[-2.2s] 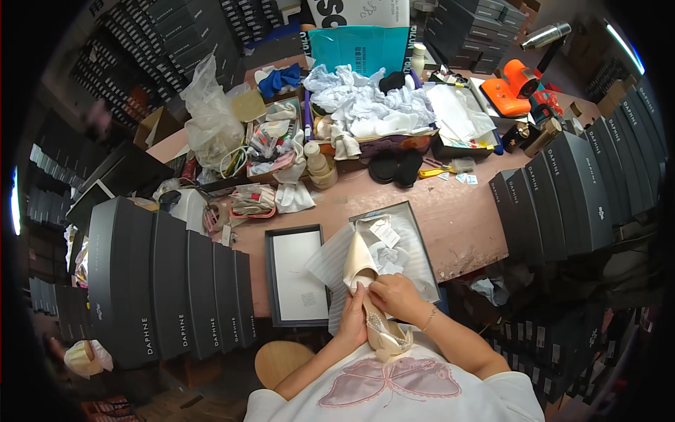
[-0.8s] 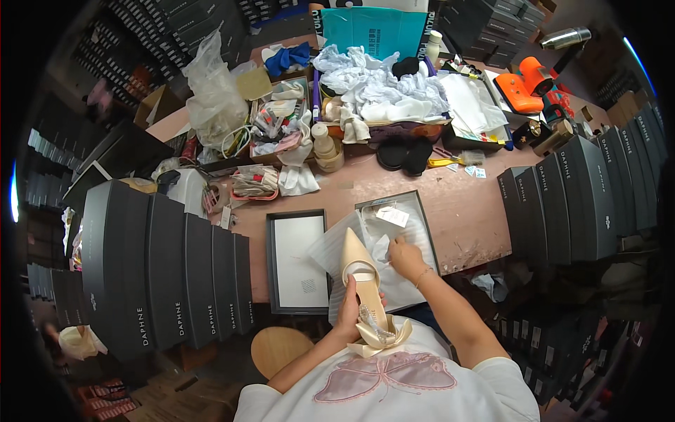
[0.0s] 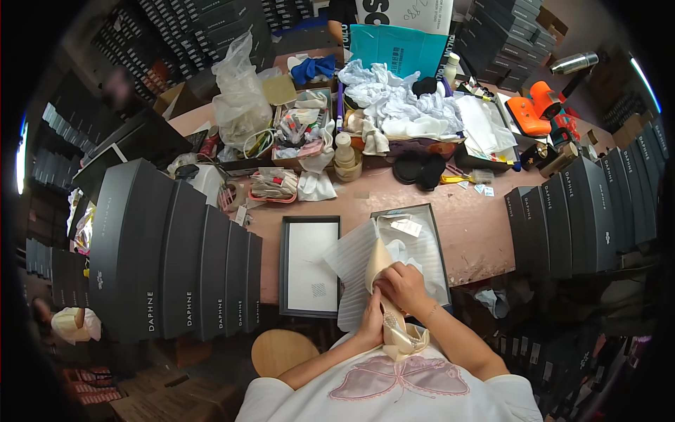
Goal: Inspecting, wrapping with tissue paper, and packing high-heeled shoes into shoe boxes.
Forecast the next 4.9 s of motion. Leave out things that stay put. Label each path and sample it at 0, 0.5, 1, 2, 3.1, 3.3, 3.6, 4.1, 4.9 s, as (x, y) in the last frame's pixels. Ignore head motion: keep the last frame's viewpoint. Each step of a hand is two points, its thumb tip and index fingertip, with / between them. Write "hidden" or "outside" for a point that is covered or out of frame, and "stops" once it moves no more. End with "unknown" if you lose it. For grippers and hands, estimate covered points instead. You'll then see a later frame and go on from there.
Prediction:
cream high-heeled shoe with bow: (390, 306) (330, 271) (302, 255) stops
cream high-heeled shoe with bow: hidden (382, 229) hidden hidden (419, 238) (400, 249) (398, 240) (408, 266) (396, 237)
dark gray shoe box base: (411, 258) (411, 258) (411, 258) (411, 258) (418, 245) (398, 255) stops
striped white tissue liner: (356, 262) (380, 263) (399, 261) (429, 238) (465, 214) (437, 225) (452, 241) stops
translucent white shoe bag: hidden hidden hidden (410, 288) (423, 248) (404, 257) (403, 256) (416, 271) (396, 236)
translucent white shoe bag: (413, 264) (413, 264) (415, 274) (398, 294) (400, 276) (383, 280) (378, 260) hidden hidden
white toe-shaping insert: (339, 255) (320, 242) hidden hidden hidden hidden hidden hidden hidden
left hand: (370, 286)/(390, 288) (324, 255)/(331, 257) (406, 257)/(409, 231) (411, 255)/(409, 246) (389, 259)/(381, 240) (376, 265)/(361, 248) (398, 290)/(398, 275) (393, 261)/(403, 259) (318, 196)/(344, 197)
right hand: (377, 291)/(381, 275) (395, 247)/(400, 216) (414, 281)/(418, 268) (448, 255)/(444, 253) (449, 258)/(448, 251) (425, 259)/(432, 247) (406, 246)/(403, 219) (419, 242)/(418, 237) (445, 259)/(459, 227)

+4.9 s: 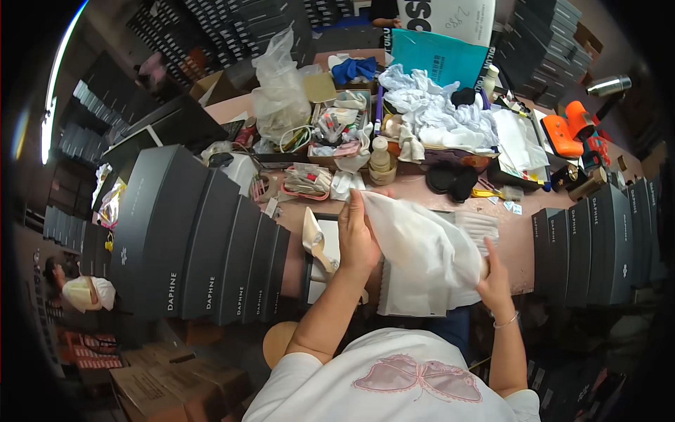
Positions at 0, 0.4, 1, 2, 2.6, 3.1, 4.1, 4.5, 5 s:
cream high-heeled shoe with bow: (422, 245) (502, 223) (394, 297) (384, 293) (394, 297) (390, 303) (389, 304) (405, 296) (403, 296)
translucent white shoe bag: (422, 248) (416, 248) (348, 236) stops
white toe-shaping insert: hidden (505, 244) hidden (399, 283) (425, 233) (425, 233) (425, 233) (422, 230) (398, 280)
left hand: (350, 198)/(374, 202) (429, 264)/(426, 265) (373, 274)/(396, 276) (362, 273)/(388, 278) (370, 267)/(387, 267) (374, 248)/(381, 245) (368, 264)/(385, 265) (383, 281)/(406, 280) (397, 288)/(405, 284)
right hand: (467, 272)/(484, 241) (516, 243)/(521, 235) (390, 289)/(395, 276) (411, 287)/(410, 279) (369, 284)/(379, 276) (362, 287)/(367, 265) (378, 317)/(376, 297) (431, 237)/(429, 235) (418, 263)/(413, 253)

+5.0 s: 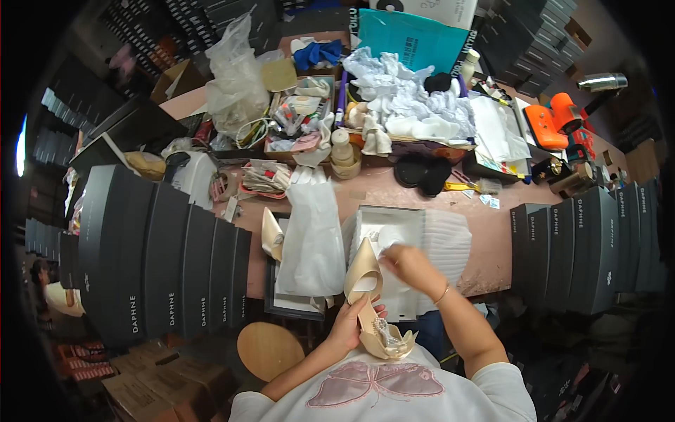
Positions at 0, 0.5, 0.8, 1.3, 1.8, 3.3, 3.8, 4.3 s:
cream high-heeled shoe with bow: (272, 236) (272, 236) (272, 236) (272, 236) (272, 236) (272, 236) (292, 263) (317, 260)
cream high-heeled shoe with bow: (370, 301) (373, 297) (356, 302) (356, 291) (351, 294) (390, 272) (382, 267) (389, 242)
translucent white shoe bag: (312, 236) (312, 236) (312, 236) (312, 236) (312, 236) (363, 282) (407, 296) (407, 296)
white toe-shaping insert: (365, 284) (358, 283) (353, 283) (352, 270) (344, 276) (389, 248) (381, 250) hidden
left hand: (364, 293)/(373, 287) (356, 281)/(374, 279) (342, 289)/(362, 291) (338, 277)/(360, 278) (335, 284)/(354, 282) (344, 278)/(352, 267) (297, 268)/(303, 264) (327, 284)/(336, 273)
right hand: (387, 266)/(382, 255) (375, 280)/(366, 269) (391, 250)/(388, 230) (398, 239)/(396, 229) (378, 253)/(382, 235) (396, 255)/(401, 238) (388, 282)/(375, 272) (388, 276)/(381, 269)

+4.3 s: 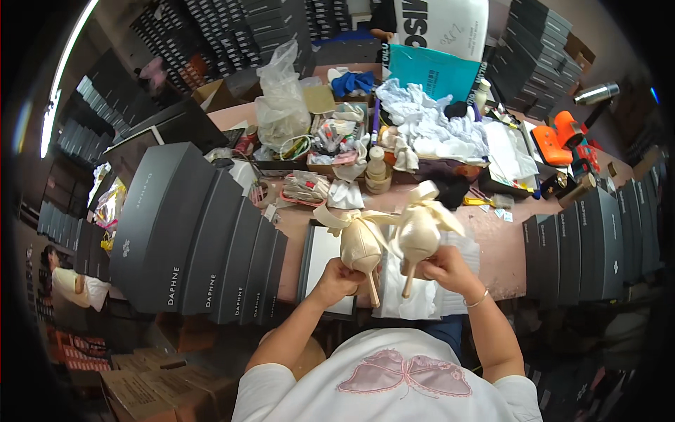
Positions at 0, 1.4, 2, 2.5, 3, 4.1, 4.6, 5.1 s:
cream high-heeled shoe with bow: (360, 247) (380, 282) (346, 242) (358, 226) stops
cream high-heeled shoe with bow: (419, 236) (419, 272) (407, 264) (389, 273) (507, 268) (486, 293) (467, 312) (486, 290)
translucent white shoe bag: (411, 290) (411, 290) (411, 290) (411, 290) (424, 270) (441, 239) (413, 263) (443, 254)
white toe-shaping insert: hidden hidden (400, 242) (364, 256) hidden hidden hidden hidden
left hand: (364, 274)/(373, 264) (371, 266)/(389, 264) (346, 259)/(360, 256) (366, 269)/(376, 265) (410, 230)/(410, 217) (415, 258)/(414, 254) (416, 227)/(413, 222) (435, 264)/(449, 243)
right hand: (418, 266)/(412, 261) (411, 264)/(399, 276) (389, 288)/(381, 270) (398, 338)/(400, 288) (519, 299)/(496, 283) (521, 311)/(484, 297) (503, 321)/(471, 306) (501, 290)/(477, 273)

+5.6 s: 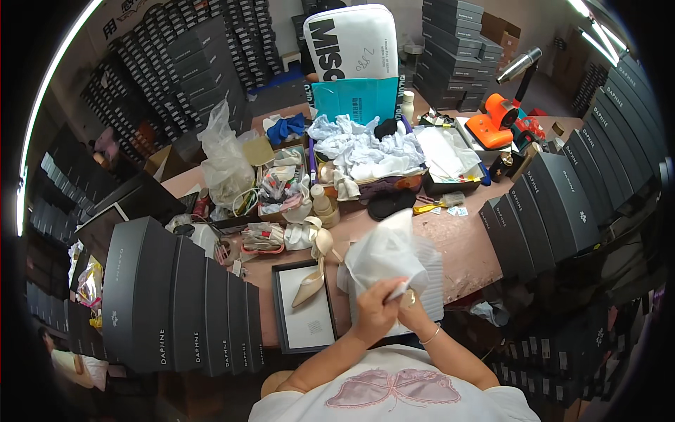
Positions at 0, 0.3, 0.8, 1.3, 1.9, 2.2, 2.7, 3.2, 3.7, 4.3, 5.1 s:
cream high-heeled shoe with bow: (317, 264) (317, 264) (317, 264) (317, 264) (317, 264) (317, 264) (317, 264) (318, 275) (384, 325) (368, 300) (367, 274)
cream high-heeled shoe with bow: (397, 269) (396, 253) (333, 263) (466, 283) (377, 286) stops
translucent white shoe bag: (384, 258) (391, 253) (337, 263) (462, 285) (381, 300) (376, 292) stops
translucent white shoe bag: hidden hidden hidden (381, 314) (330, 290) (342, 294) (289, 348) (300, 337) (318, 299) (302, 296) (352, 269)
left hand: (401, 300)/(407, 285) (404, 310)/(415, 293) (326, 292)/(322, 283) (386, 299)/(390, 290) (318, 318)/(323, 328) (323, 325)/(305, 315) (271, 358)/(265, 352) (275, 338)/(273, 336) (299, 287)/(296, 284) (330, 296)/(329, 290) (375, 315)/(384, 298)
right hand: (385, 299)/(382, 286) (385, 279)/(382, 267) (371, 323)/(369, 294) (479, 282)/(471, 272) (366, 301)/(369, 279) (325, 327)/(322, 324) (327, 242)/(331, 222) (339, 262)/(329, 241) (430, 314)/(413, 300) (404, 284)/(384, 287) (398, 279)/(382, 272)

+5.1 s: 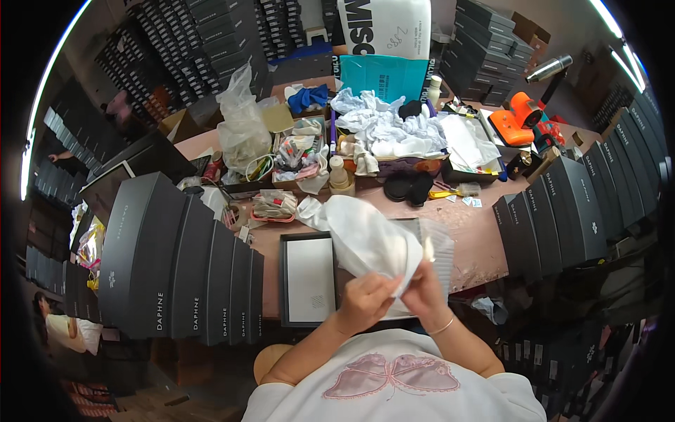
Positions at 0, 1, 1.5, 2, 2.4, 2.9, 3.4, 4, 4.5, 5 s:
cream high-heeled shoe with bow: (385, 250) (341, 280) (470, 248) (468, 242) (468, 242) (469, 245) (416, 265) (395, 263) hidden hidden
cream high-heeled shoe with bow: (387, 265) (387, 265) (387, 265) (386, 266) (375, 256) hidden hidden hidden hidden hidden
dark gray shoe box lid: (308, 280) (308, 280) (308, 280) (308, 280) (308, 280) (308, 280) (308, 280) (308, 280) (320, 257) (388, 264)
striped white tissue liner: (438, 253) (438, 253) (438, 253) (438, 267) (390, 272) (417, 271) (455, 251) (436, 260) (392, 259) hidden
translucent white shoe bag: (388, 270) (388, 270) (388, 270) (385, 272) (378, 260) hidden hidden hidden hidden hidden
translucent white shoe bag: (371, 243) (338, 278) (470, 253) (468, 245) (468, 245) (467, 247) (419, 267) (393, 262) hidden hidden
left hand: (390, 293)/(403, 276) (323, 301)/(314, 269) (384, 309)/(382, 311) (354, 307)/(355, 307) (392, 318)/(390, 314) (398, 297)/(397, 266) (387, 253)/(389, 243) (407, 284)/(402, 283) (330, 291)/(329, 301) (366, 290)/(363, 283)
right hand: (416, 259)/(400, 250) (393, 298)/(379, 292) (467, 259)/(482, 224) (386, 289)/(393, 276) (386, 295)/(387, 279) (464, 281)/(472, 264) (438, 284)/(417, 279) (437, 306)/(432, 311) (381, 291)/(381, 262) (411, 268)/(415, 274)

